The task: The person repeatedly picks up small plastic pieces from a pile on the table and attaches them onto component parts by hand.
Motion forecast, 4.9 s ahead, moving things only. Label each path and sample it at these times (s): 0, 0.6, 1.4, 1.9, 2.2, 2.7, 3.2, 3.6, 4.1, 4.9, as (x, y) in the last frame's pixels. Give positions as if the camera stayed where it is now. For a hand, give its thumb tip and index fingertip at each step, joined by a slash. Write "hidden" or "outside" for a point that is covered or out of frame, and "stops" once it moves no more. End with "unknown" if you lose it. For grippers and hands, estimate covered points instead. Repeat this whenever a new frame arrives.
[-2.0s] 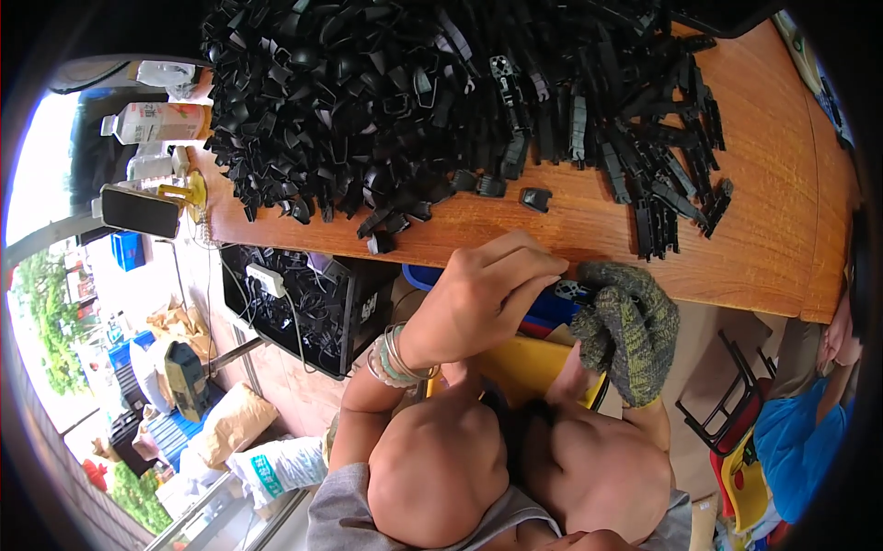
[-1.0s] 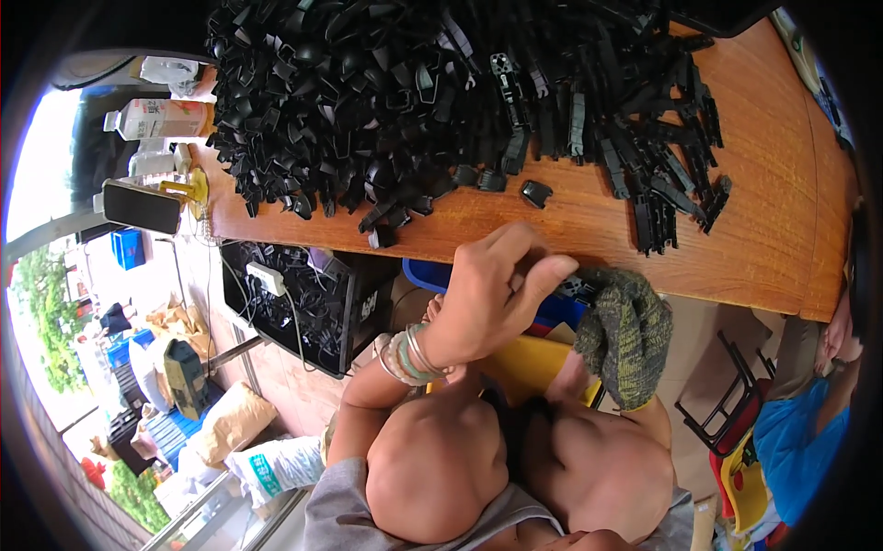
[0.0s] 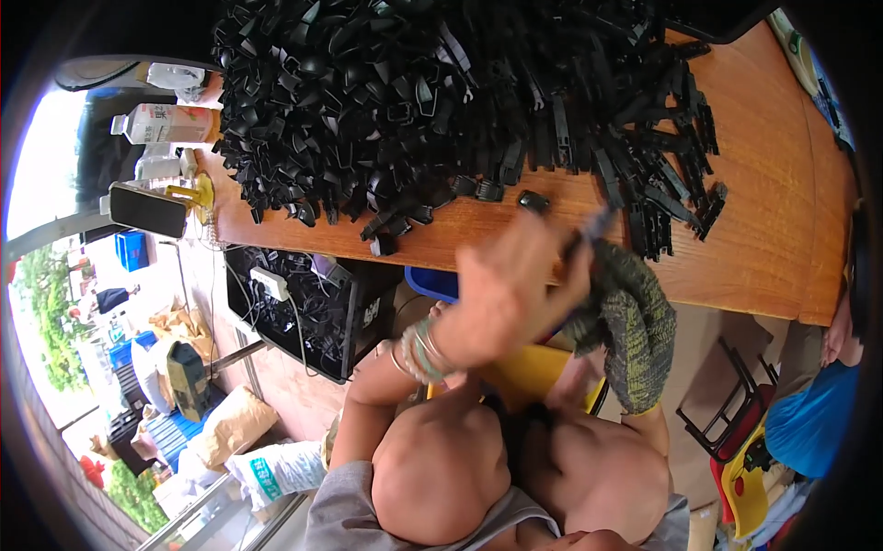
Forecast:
long black plastic latch body: (590, 233) (598, 273) (564, 292) hidden hidden hidden hidden hidden hidden hidden
small black plastic cap: (534, 202) (554, 264) hidden hidden hidden hidden hidden hidden hidden hidden
long black plastic latch body: (513, 160) (513, 160) (513, 160) (513, 160) (529, 176) (533, 192) (585, 266) (589, 251) (581, 262) (562, 291)
small black plastic cap: (464, 185) (464, 185) (464, 185) hidden hidden hidden hidden (464, 214) (495, 228) hidden
left hand: (561, 243)/(554, 238) (539, 256)/(549, 248) (557, 251)/(544, 276) (524, 183)/(501, 178) (537, 200)/(515, 183) (534, 211)/(515, 208) (481, 220)/(486, 208) (452, 214)/(456, 205) (473, 230)/(471, 226) (526, 272)/(531, 272)
right hand: (603, 294)/(595, 261) (616, 290)/(617, 257) (576, 301)/(563, 291) (560, 337)/(557, 296) (567, 322)/(559, 289) (591, 297)/(580, 272) (598, 286)/(590, 259) (608, 274)/(592, 245) (604, 278)/(588, 253) (580, 312)/(572, 291)

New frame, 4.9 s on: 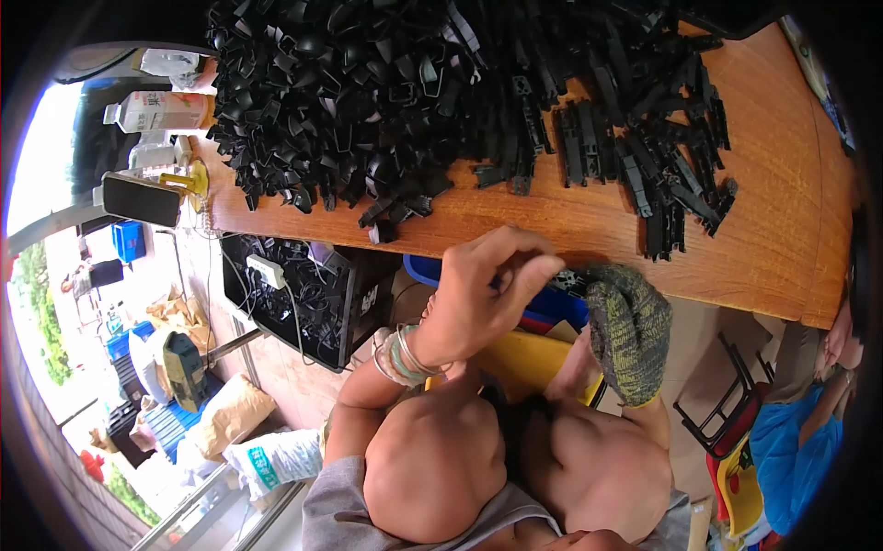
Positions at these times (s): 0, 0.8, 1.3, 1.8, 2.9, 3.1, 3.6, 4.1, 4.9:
long black plastic latch body: (527, 105) (583, 188) (611, 243) (613, 246) (574, 274) (574, 275) (564, 284) hidden hidden
small black plastic cap: (488, 175) (488, 175) (488, 175) (479, 201) (548, 258) (547, 257) hidden hidden hidden
left hand: (538, 262)/(543, 262) (534, 136)/(506, 141) (516, 231)/(521, 224) (467, 197)/(465, 193) (541, 254)/(535, 263) (539, 256)/(533, 264) (549, 245)/(537, 272) (515, 216)/(505, 216) (547, 332)/(565, 295)
right hand: (592, 305)/(585, 283) (555, 323)/(555, 287) (618, 267)/(614, 228) (618, 280)/(609, 238) (586, 301)/(581, 274) (591, 309)/(584, 281) (572, 306)/(567, 283) (576, 322)/(581, 278) (572, 293)/(546, 267)

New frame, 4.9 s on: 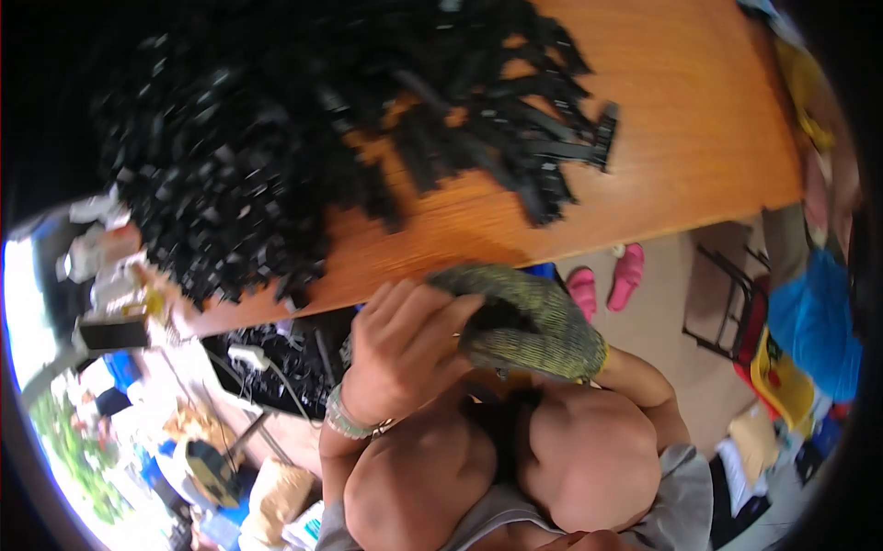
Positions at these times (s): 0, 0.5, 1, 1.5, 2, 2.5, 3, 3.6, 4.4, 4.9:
long black plastic latch body: (472, 173) (472, 173) (472, 173) (472, 173) (472, 173) (472, 173) (483, 265) (416, 316) (404, 296) (453, 304)
small black plastic cap: (300, 300) (300, 300) (300, 300) (300, 300) (300, 300) (300, 300) (300, 300) (309, 295) (394, 264) hidden
left hand: (473, 338)/(469, 300) (515, 367)/(510, 336) (516, 355)/(509, 329) (517, 361)/(514, 335) (526, 355)/(521, 328) (531, 242)/(552, 198) (488, 298)/(492, 283) (321, 300)/(293, 283) (402, 281)/(386, 271) (448, 298)/(447, 291)
right hand: (483, 292)/(458, 274) (689, 213)/(691, 206) (526, 257)/(524, 246) (603, 234)/(595, 224) (642, 208)/(631, 207) (651, 252)/(634, 263) (510, 302)/(500, 263) (467, 333)/(458, 300) (467, 308)/(447, 279) (393, 250)/(387, 220)

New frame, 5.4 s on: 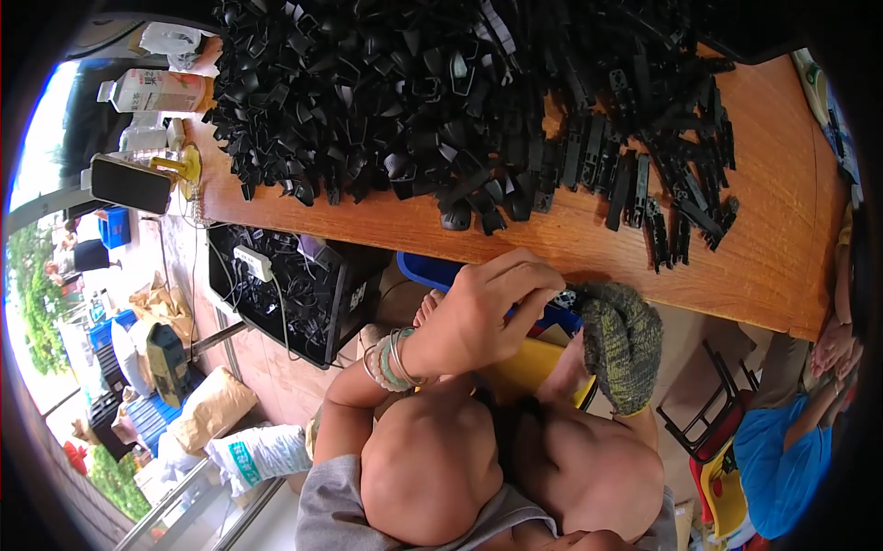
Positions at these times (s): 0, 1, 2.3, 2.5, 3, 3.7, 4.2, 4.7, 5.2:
long black plastic latch body: (620, 193) (620, 193) (564, 297) (546, 284) (544, 293) (556, 288) (559, 292) hidden hidden
small black plastic cap: (457, 215) (457, 215) (457, 215) (466, 219) (484, 228) (530, 272) hidden hidden hidden
long black plastic latch body: (607, 164) (607, 164) (607, 164) (607, 164) (607, 164) (607, 164) (607, 164) (586, 158) (613, 257)
left hand: (526, 287)/(540, 282) (522, 292)/(533, 288) (524, 294)/(518, 294) (449, 225)/(450, 214) (471, 233)/(464, 230) (522, 274)/(520, 286) (550, 259)/(544, 282) (585, 193)/(571, 197) (500, 236)/(510, 217)
right hand: (454, 212)/(450, 185) (556, 393)/(549, 376) (581, 316)/(577, 283) (561, 316)/(547, 283) (566, 308)/(554, 280) (579, 302)/(568, 283) (560, 311)/(553, 294) (576, 320)/(577, 288) (604, 287)/(612, 243)

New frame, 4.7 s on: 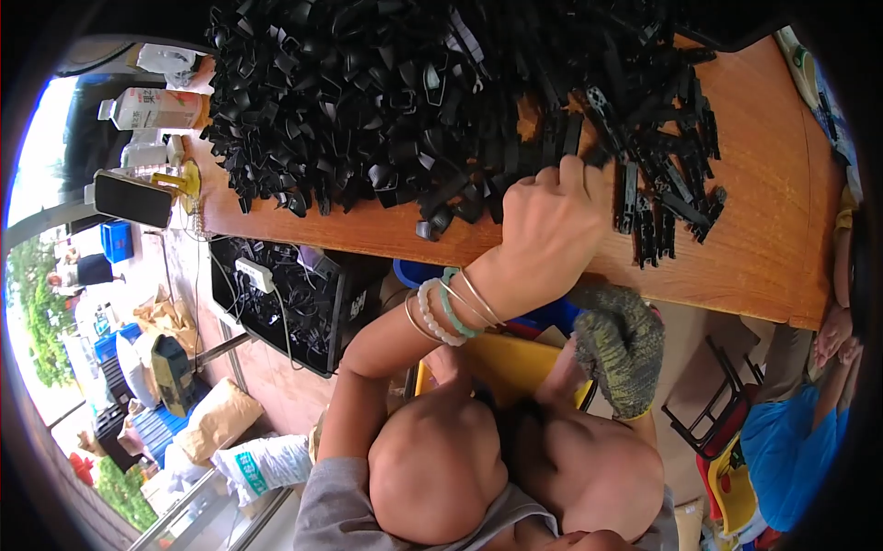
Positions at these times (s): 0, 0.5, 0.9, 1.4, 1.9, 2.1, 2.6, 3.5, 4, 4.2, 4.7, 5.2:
long black plastic latch body: (596, 157) (622, 258) (607, 258) (557, 278) (578, 271) hidden hidden (566, 303) (570, 305) (577, 312) hidden hidden
small black plastic cap: hidden hidden hidden (533, 265) hidden hidden hidden (541, 290) hidden hidden hidden hidden
long black plastic latch body: (628, 196) (628, 196) (628, 196) (628, 196) (628, 196) (628, 196) (628, 196) (628, 196) (628, 196) (628, 196) (641, 199) (595, 319)
left hand: (596, 193)/(581, 197) (509, 235)/(518, 215) (491, 193)/(505, 165) (532, 266)/(524, 268) (563, 259)/(547, 268) (565, 277)/(552, 275) (568, 276)/(559, 277) (538, 291)/(530, 299) (546, 287)/(536, 298) (571, 275)/(561, 297) (621, 231)/(603, 225) (509, 230)/(523, 213)
right hand: (584, 322)/(586, 290) (613, 290)/(622, 245) (599, 296)/(599, 255) (590, 299)/(586, 269) (601, 297)/(594, 273) (550, 274)/(544, 252) (366, 293)/(354, 276) (585, 321)/(576, 299) (575, 335)/(572, 310) (576, 329)/(571, 306) (602, 320)/(601, 304) (588, 333)/(599, 301)

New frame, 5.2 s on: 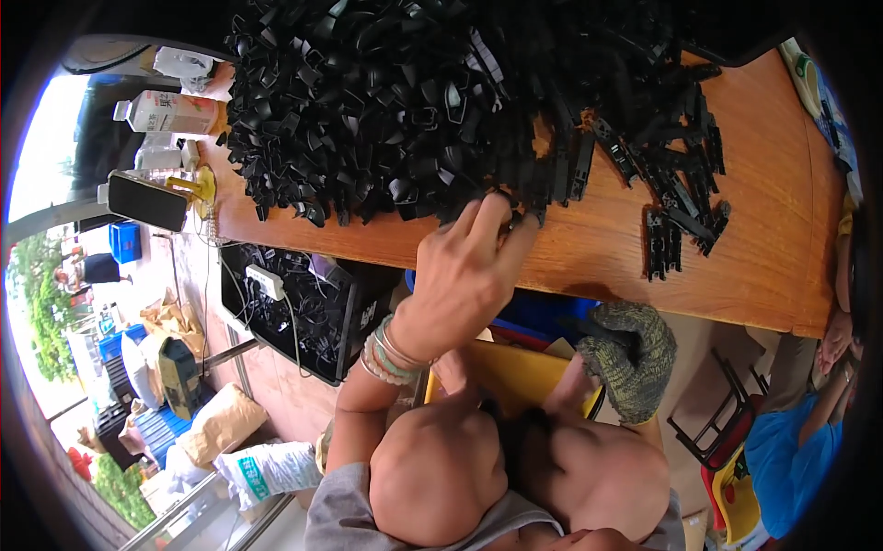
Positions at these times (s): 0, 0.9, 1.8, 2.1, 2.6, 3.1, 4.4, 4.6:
long black plastic latch body: (596, 328) (581, 289) (588, 307) (599, 305) hidden hidden hidden hidden
small black plastic cap: (513, 218) (559, 272) hidden hidden hidden hidden hidden hidden
long black plastic latch body: (534, 198) (534, 198) (534, 198) (534, 198) (534, 185) (585, 318) (591, 293) (597, 297)
left hand: (513, 244)/(526, 228) (549, 273)/(549, 279) (572, 275)/(562, 290) (586, 287)/(573, 298) (539, 212)/(528, 210) (547, 304)/(555, 308) (540, 281)/(541, 275) (541, 280)/(547, 273)
right hand: (589, 342)/(600, 311) (612, 309)/(605, 282) (576, 327)/(581, 304) (583, 328)/(590, 309) (581, 324)/(580, 298) (594, 309)/(587, 285) (612, 301)/(599, 280) (611, 305)/(596, 286)

